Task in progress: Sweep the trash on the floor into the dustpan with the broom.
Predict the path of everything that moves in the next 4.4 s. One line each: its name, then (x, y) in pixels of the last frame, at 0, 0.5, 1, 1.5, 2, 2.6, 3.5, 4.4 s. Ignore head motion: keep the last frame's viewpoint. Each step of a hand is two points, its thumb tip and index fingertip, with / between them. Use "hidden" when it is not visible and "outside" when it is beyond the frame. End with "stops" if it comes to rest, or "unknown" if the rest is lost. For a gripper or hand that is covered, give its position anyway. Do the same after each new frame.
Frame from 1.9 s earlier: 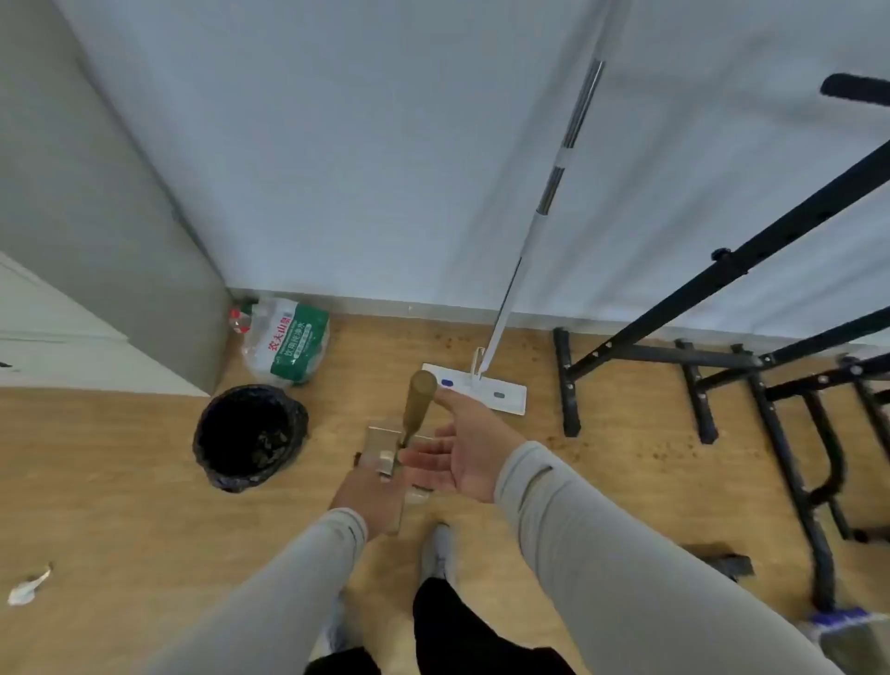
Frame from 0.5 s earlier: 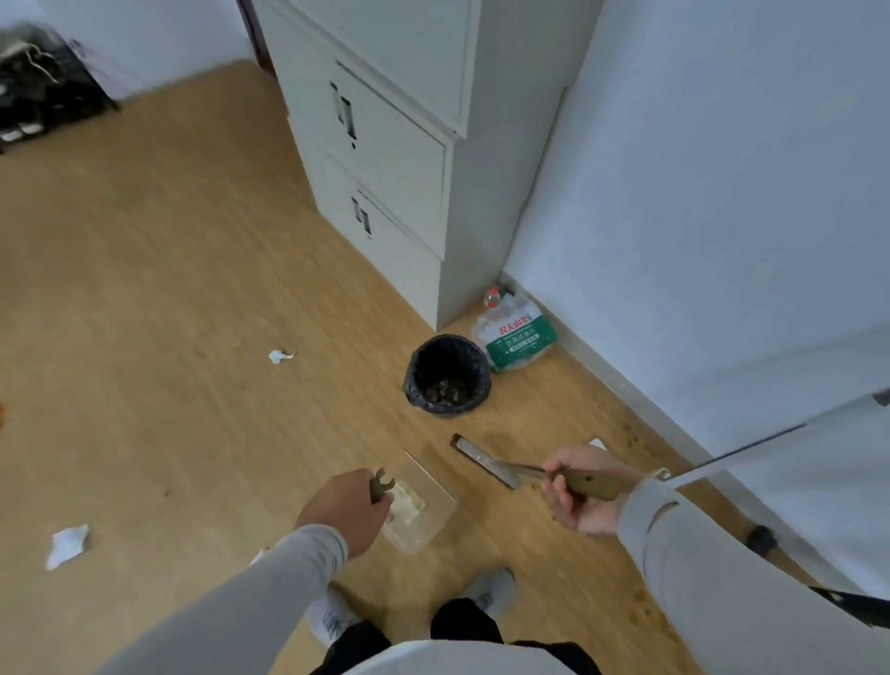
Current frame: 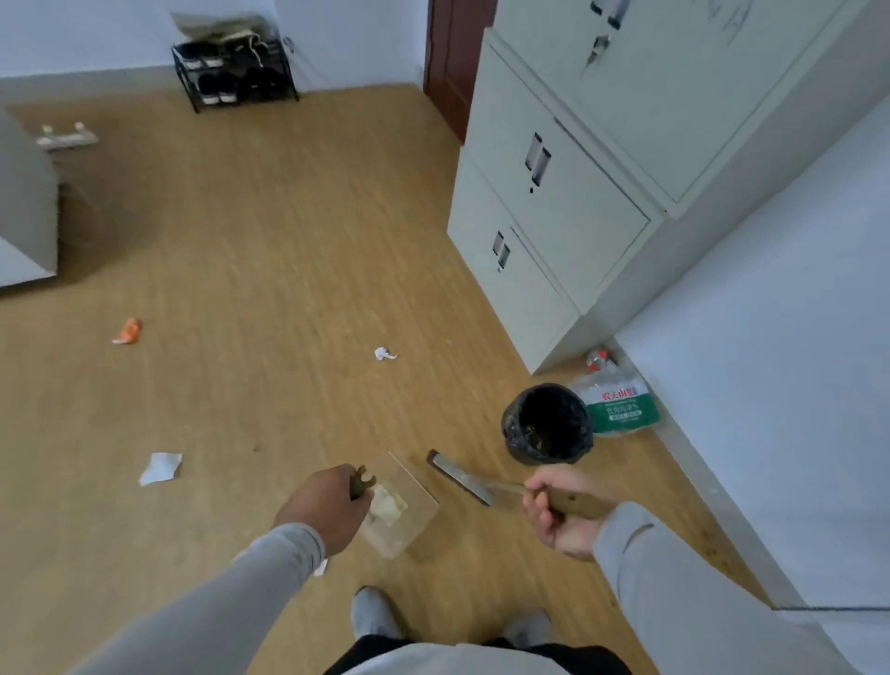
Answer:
broom with wooden handle: (512, 488) (459, 350) (447, 276) (406, 281) (395, 280) (360, 193) (357, 64) outside
clear long-handled dustpan: (391, 505) (340, 389) (357, 292) (335, 286) (325, 283) (273, 225) (273, 64) outside
left hand: (365, 487)/(356, 504) (310, 378)/(304, 390) (334, 292)/(331, 301) (325, 294)/(322, 301) (315, 288)/(311, 295) (244, 229)/(246, 237) (245, 60)/(245, 68) outside/(252, 0)
right hand: (526, 497)/(529, 497) (482, 398)/(478, 392) (470, 309)/(469, 303) (420, 297)/(419, 308) (420, 295)/(418, 296) (385, 214)/(382, 214) (373, 80)/(372, 76) (342, 2)/outside

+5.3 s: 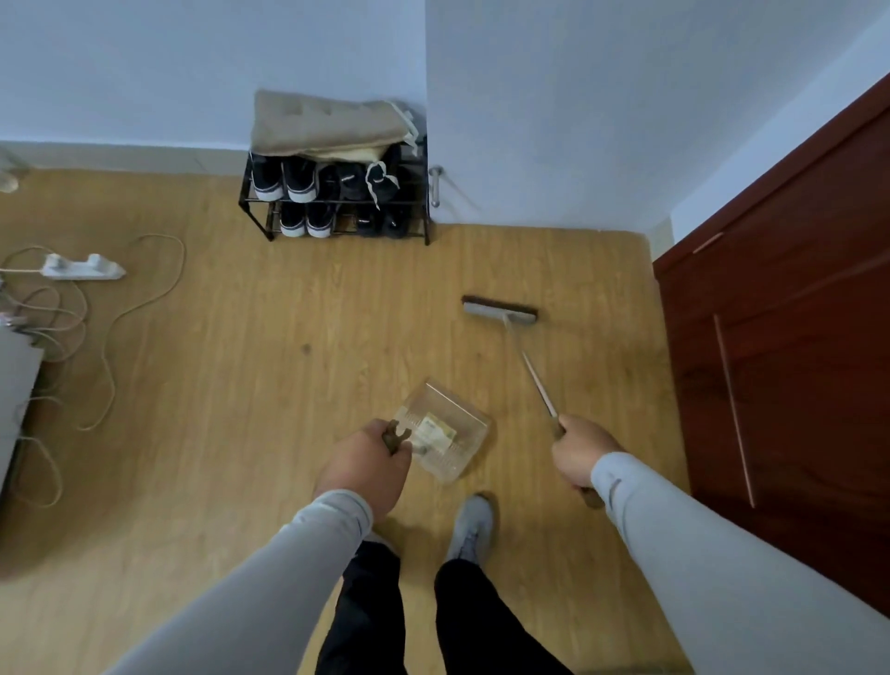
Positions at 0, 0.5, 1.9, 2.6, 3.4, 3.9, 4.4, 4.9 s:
broom with wooden handle: (538, 385) (582, 425) (536, 437) (553, 447) (532, 478) (552, 382) (501, 436) (442, 376)
clear long-handled dustpan: (437, 433) (431, 427) (440, 399) (447, 401) (407, 436) (397, 430) (389, 432) (279, 432)
left hand: (406, 439)/(398, 431) (417, 438)/(409, 433) (421, 390)/(415, 391) (421, 394)/(416, 393) (379, 443)/(373, 442) (357, 441)/(351, 434) (362, 435)/(355, 438) (239, 445)/(239, 447)
right hand: (562, 442)/(550, 426) (678, 503)/(655, 469) (611, 495)/(603, 466) (619, 515)/(610, 474) (584, 559)/(574, 542) (604, 447)/(587, 442) (619, 494)/(583, 477) (501, 454)/(497, 443)

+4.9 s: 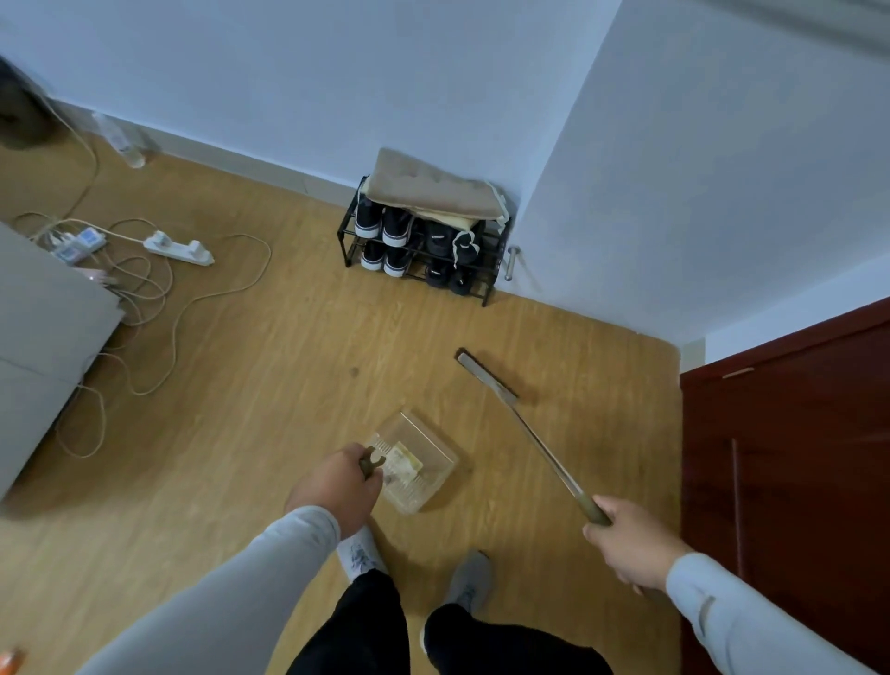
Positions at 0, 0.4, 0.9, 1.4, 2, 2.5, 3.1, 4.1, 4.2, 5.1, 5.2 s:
broom with wooden handle: (545, 451) (469, 385) (513, 428) (471, 424) (481, 404) (485, 420) (432, 470) (443, 426) (442, 416) (355, 339) (361, 352)
clear long-handled dustpan: (406, 462) (360, 423) (374, 419) (377, 408) (363, 400) (358, 401) (358, 422) (339, 415) (330, 417) (267, 383) (266, 382)
left hand: (376, 465)/(371, 466) (337, 430)/(330, 434) (351, 419)/(347, 418) (349, 399)/(343, 400) (345, 395)/(340, 400) (344, 397)/(337, 403) (333, 429)/(326, 430) (320, 419)/(314, 423) (305, 423)/(302, 426) (231, 377)/(225, 381) (223, 373)/(216, 379)
right hand: (591, 529)/(581, 518) (505, 442)/(498, 427) (585, 482)/(568, 456) (487, 493)/(487, 481) (504, 467)/(505, 456) (548, 482)/(543, 450) (464, 545)/(455, 536) (505, 462)/(489, 455) (503, 462)/(488, 442) (393, 374)/(393, 365) (409, 385)/(403, 375)

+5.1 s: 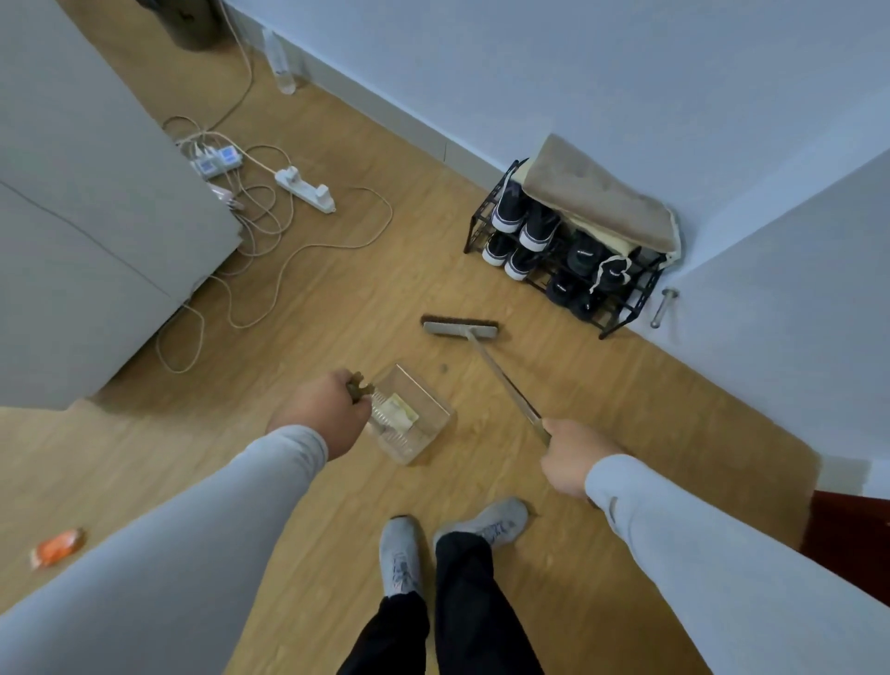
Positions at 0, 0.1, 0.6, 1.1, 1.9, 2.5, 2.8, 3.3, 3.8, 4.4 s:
broom with wooden handle: (509, 385) (512, 403) (561, 414) (471, 441) (522, 435) (497, 413) (473, 455) (475, 439) (485, 447) (409, 467)
clear long-handled dustpan: (400, 413) (400, 412) (400, 411) (397, 404) (391, 405) (370, 419) (365, 422) (363, 419) (324, 445) (177, 661)
left hand: (365, 396)/(355, 397) (358, 388)/(347, 392) (360, 402)/(352, 403) (373, 375)/(363, 381) (370, 381)/(361, 387) (336, 416)/(327, 420) (335, 407)/(326, 413) (335, 406)/(327, 412) (288, 465)/(284, 459) outside
right hand: (554, 453)/(544, 431) (571, 476)/(555, 449) (642, 484)/(627, 450) (522, 522)/(507, 482) (606, 499)/(590, 453) (534, 487)/(537, 459) (548, 516)/(531, 477) (517, 529)/(513, 525) (568, 534)/(556, 487) (473, 494)/(471, 499)

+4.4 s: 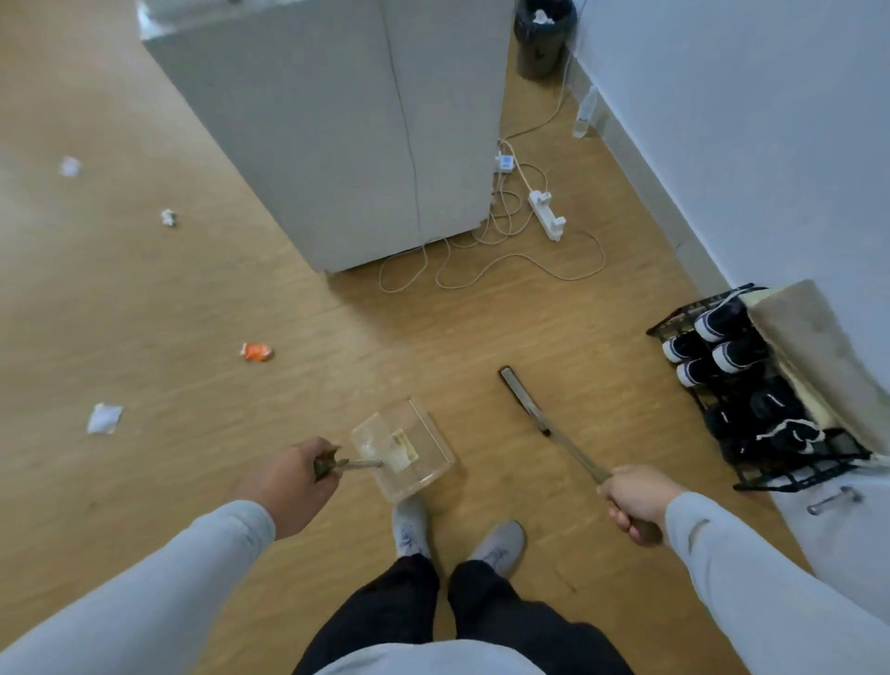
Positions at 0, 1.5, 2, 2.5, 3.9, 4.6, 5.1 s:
broom with wooden handle: (572, 448) (177, 409) (106, 301) (110, 294) outside outside outside
clear long-handled dustpan: (402, 450) (55, 488) (17, 381) (37, 359) outside outside outside
orange wrapper: (256, 352) (256, 352) (256, 352) (256, 352) outside outside outside
flat white tissue: (104, 418) (104, 418) (104, 418) (104, 418) (104, 418) (104, 418) outside
left hand: (339, 463)/(336, 455) (1, 508)/(14, 496) outside (6, 370)/(14, 372) outside outside outside
right hand: (612, 497)/(604, 501) (217, 439)/(228, 421) (145, 310)/(143, 322) (135, 307)/(150, 317) outside outside outside

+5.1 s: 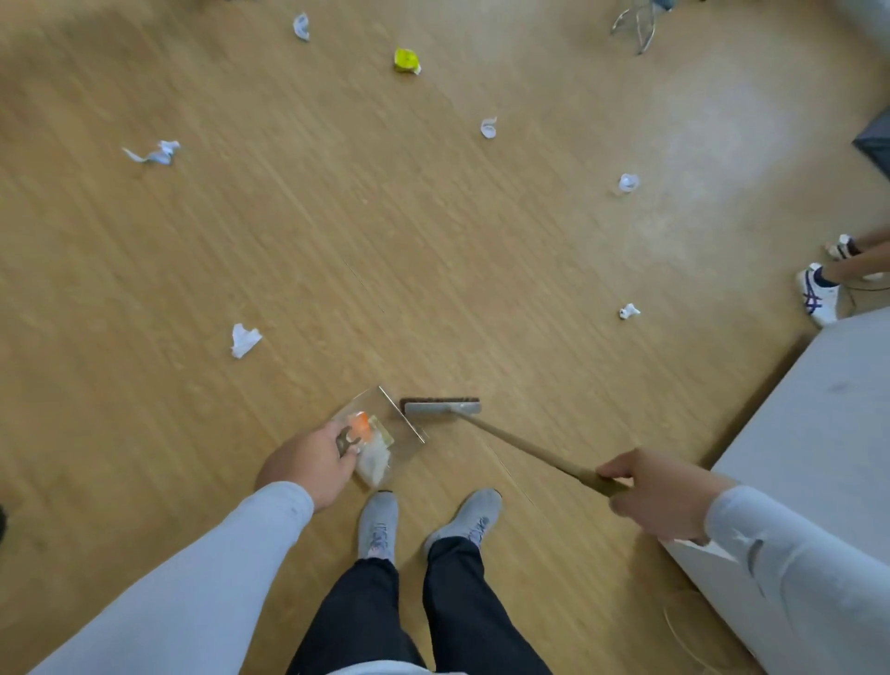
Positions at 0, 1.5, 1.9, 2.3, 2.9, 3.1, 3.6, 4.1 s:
broom with wooden handle: (526, 447) (162, 307) (120, 333) (156, 324) (279, 322) (279, 311) (211, 387) (263, 361)
clear long-handled dustpan: (373, 436) (37, 381) (18, 375) (18, 373) (105, 327) (99, 340) (60, 368) (66, 354)
orange wrapper: (359, 426) (195, 414) (200, 416) (198, 408) (237, 364) (229, 379) (212, 400) (222, 384)
flat white tissue: (373, 463) (45, 407) (28, 398) (34, 397) (118, 351) (104, 367) (66, 394) (77, 381)
crumpled white tissue: (245, 340) (245, 340) (6, 350) (38, 314) (159, 302) (149, 317) (71, 363) (114, 339)
left hand: (353, 439)/(344, 428) outside outside outside (35, 328)/(37, 318) (15, 339)/(22, 332) (6, 371)/(15, 365) outside
right hand: (616, 498)/(593, 472) (205, 342)/(203, 356) (180, 333)/(197, 354) (214, 343)/(221, 356) (341, 362)/(335, 355) (327, 356)/(324, 366) (279, 423)/(273, 433) (333, 402)/(332, 386)

